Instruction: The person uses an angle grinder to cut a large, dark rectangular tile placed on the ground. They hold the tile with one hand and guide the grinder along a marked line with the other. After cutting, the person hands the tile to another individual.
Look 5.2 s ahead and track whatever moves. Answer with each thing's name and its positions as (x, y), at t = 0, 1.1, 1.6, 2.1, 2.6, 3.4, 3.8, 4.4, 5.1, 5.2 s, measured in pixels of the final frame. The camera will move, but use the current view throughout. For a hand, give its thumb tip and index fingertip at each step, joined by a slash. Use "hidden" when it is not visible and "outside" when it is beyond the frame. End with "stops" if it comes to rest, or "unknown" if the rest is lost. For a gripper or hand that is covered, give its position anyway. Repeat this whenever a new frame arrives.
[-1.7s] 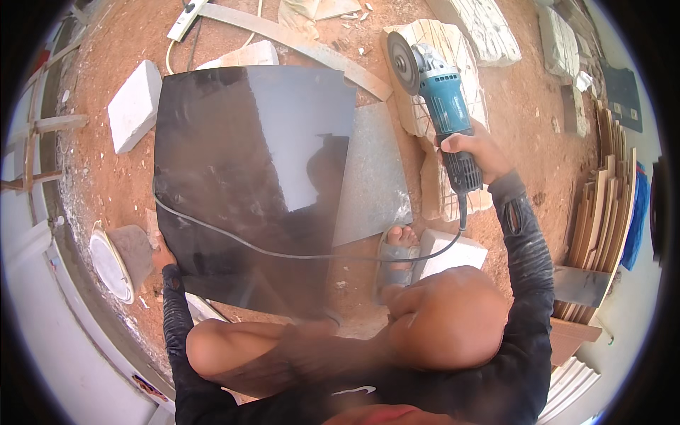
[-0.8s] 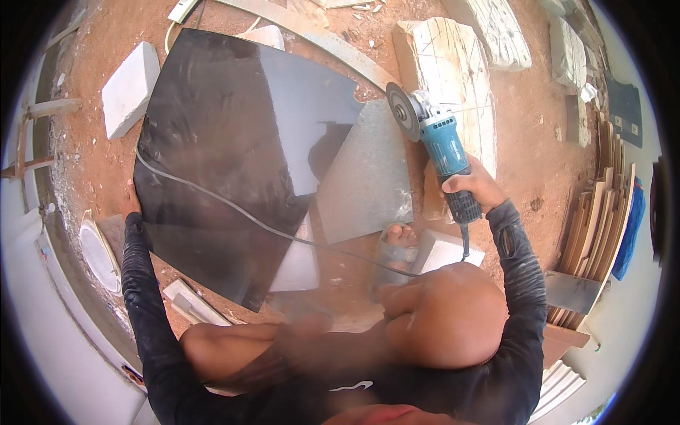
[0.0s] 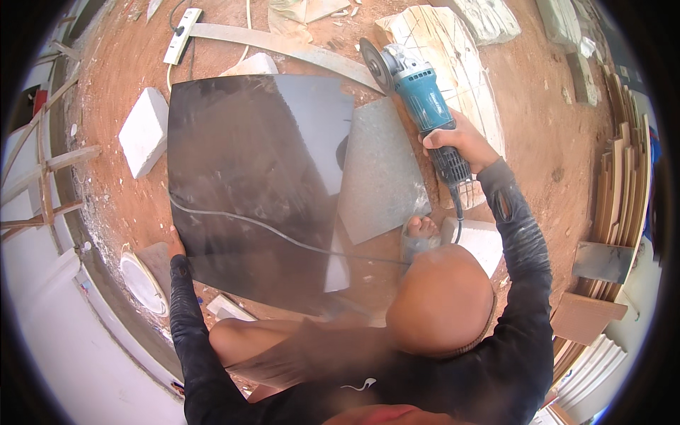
teal angle grinder: (424, 104) (428, 92) (407, 81) (415, 85) (429, 87) (405, 92) (401, 98) (301, 77) (311, 71) (312, 72)
left hand: (171, 224)/(169, 226) (225, 158)/(221, 158) (419, 167)/(402, 158) (434, 155)/(425, 153) (472, 154)/(460, 146) (414, 156)/(432, 166) (369, 150)/(400, 165) (240, 128)/(287, 141) (264, 136)/(237, 108) (265, 136)/(238, 109)
right hand: (429, 141)/(422, 119) (426, 129)/(425, 112) (396, 116)/(400, 105) (405, 120)/(404, 109) (429, 119)/(424, 101) (417, 118)/(390, 117) (391, 127)/(373, 121) (262, 107)/(303, 95) (275, 94)/(314, 90) (277, 94)/(316, 90)

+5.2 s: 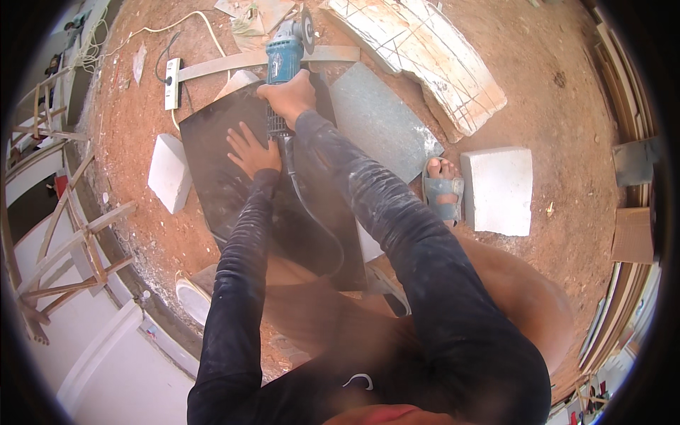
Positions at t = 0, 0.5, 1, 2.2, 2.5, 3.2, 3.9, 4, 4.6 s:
right hand: (260, 94)/(294, 81) (263, 94)/(293, 85) (265, 94)/(293, 86) (262, 94)/(288, 86) (263, 94)/(288, 86) (268, 98)/(287, 93) (262, 93)/(287, 88) (262, 93)/(287, 88) (270, 97)/(281, 98)

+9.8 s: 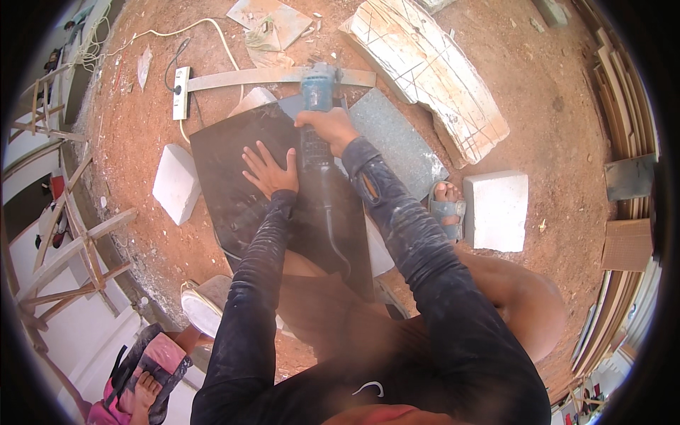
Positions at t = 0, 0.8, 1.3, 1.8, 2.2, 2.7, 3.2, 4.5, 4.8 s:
teal angle grinder: (317, 99) (316, 98) (314, 96) (316, 97) (321, 97) (323, 85) (378, 70) (416, 103) (417, 102)
right hand: (297, 122)/(304, 123) (297, 121)/(304, 123) (294, 117)/(299, 120) (296, 119)/(302, 121) (301, 119)/(307, 121) (309, 111)/(316, 110) (391, 103)/(388, 89) (442, 122)/(420, 106) (444, 118)/(420, 100)

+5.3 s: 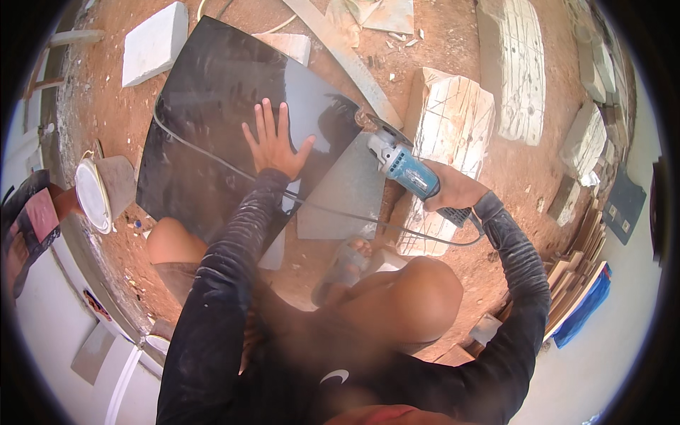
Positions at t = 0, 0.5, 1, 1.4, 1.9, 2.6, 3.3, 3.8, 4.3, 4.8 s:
teal angle grinder: (412, 175) (410, 168) (413, 178) (368, 157) (356, 154) (443, 155) (437, 163) (422, 192) (427, 189) (426, 178)
right hand: (428, 208)/(413, 172) (430, 200)/(413, 168) (416, 219)/(408, 174) (350, 200)/(359, 163) (339, 203)/(334, 166) (414, 180)/(425, 159) (420, 187)/(421, 170) (413, 217)/(414, 192) (421, 219)/(418, 190) (425, 211)/(420, 179)

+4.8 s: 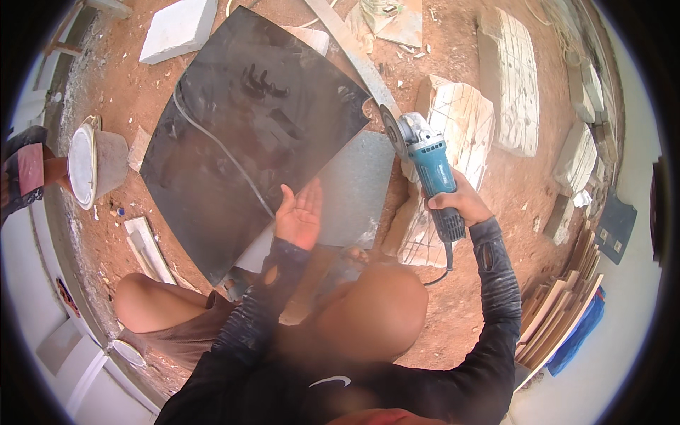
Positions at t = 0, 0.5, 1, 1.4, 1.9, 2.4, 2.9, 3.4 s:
teal angle grinder: (433, 172) (447, 181) (456, 181) (455, 171) (449, 166) (449, 167) (450, 166) (460, 166)
large glossy black tile: (245, 136) (247, 146) (254, 162) (252, 167) (252, 167) (252, 167) (252, 167) (245, 163)
left hand: (280, 184)/(306, 180) (276, 209)/(300, 207) (278, 215)/(302, 211) (377, 265)/(371, 263) (371, 267)/(365, 265) (374, 266)/(366, 265) (375, 265)/(368, 264) (303, 189)/(318, 185)
right hand: (434, 203)/(427, 176) (450, 215)/(437, 183) (468, 214)/(447, 183) (470, 203)/(444, 171) (466, 197)/(441, 166) (466, 201)/(440, 164) (468, 200)/(441, 163) (478, 199)/(451, 161)

